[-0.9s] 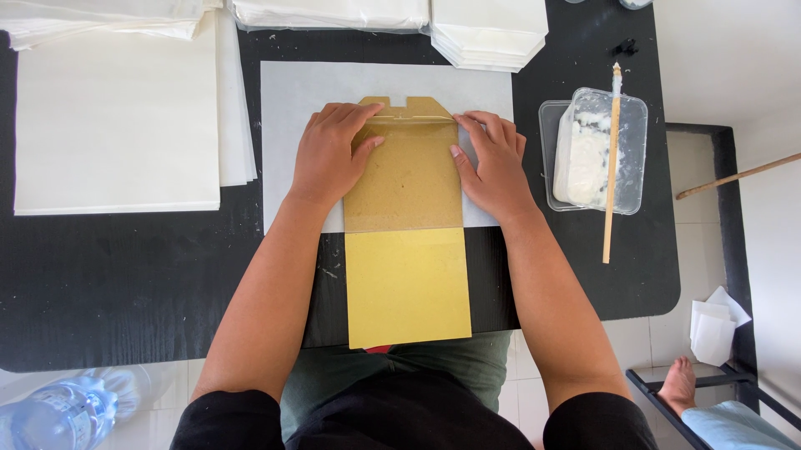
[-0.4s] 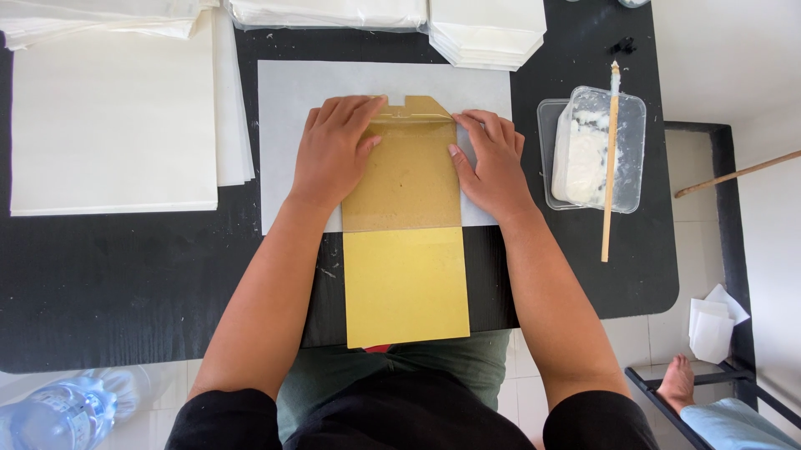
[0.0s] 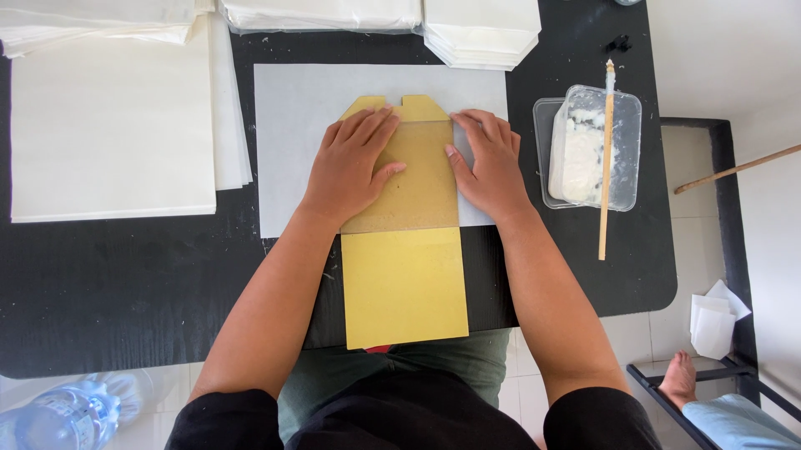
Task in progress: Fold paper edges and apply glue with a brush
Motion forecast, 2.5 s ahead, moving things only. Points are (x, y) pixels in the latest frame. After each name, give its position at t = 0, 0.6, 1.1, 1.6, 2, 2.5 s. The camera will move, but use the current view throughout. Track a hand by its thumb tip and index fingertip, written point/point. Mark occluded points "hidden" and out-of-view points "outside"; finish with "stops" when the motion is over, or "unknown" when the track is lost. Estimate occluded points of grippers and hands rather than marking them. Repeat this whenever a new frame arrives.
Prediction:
white paper sheet: (382, 149) (378, 149) (380, 148) (362, 151) (347, 149) (345, 150)
left hand: (404, 162)/(397, 124) (401, 161)/(394, 122) (400, 161)/(393, 121) (399, 161)/(390, 123) (395, 164)/(389, 124) (398, 181)/(395, 133)
right hand: (450, 144)/(453, 119) (458, 145)/(489, 99) (478, 140)/(522, 107) (454, 142)/(463, 145) (403, 155)/(410, 164) (403, 158)/(401, 161)

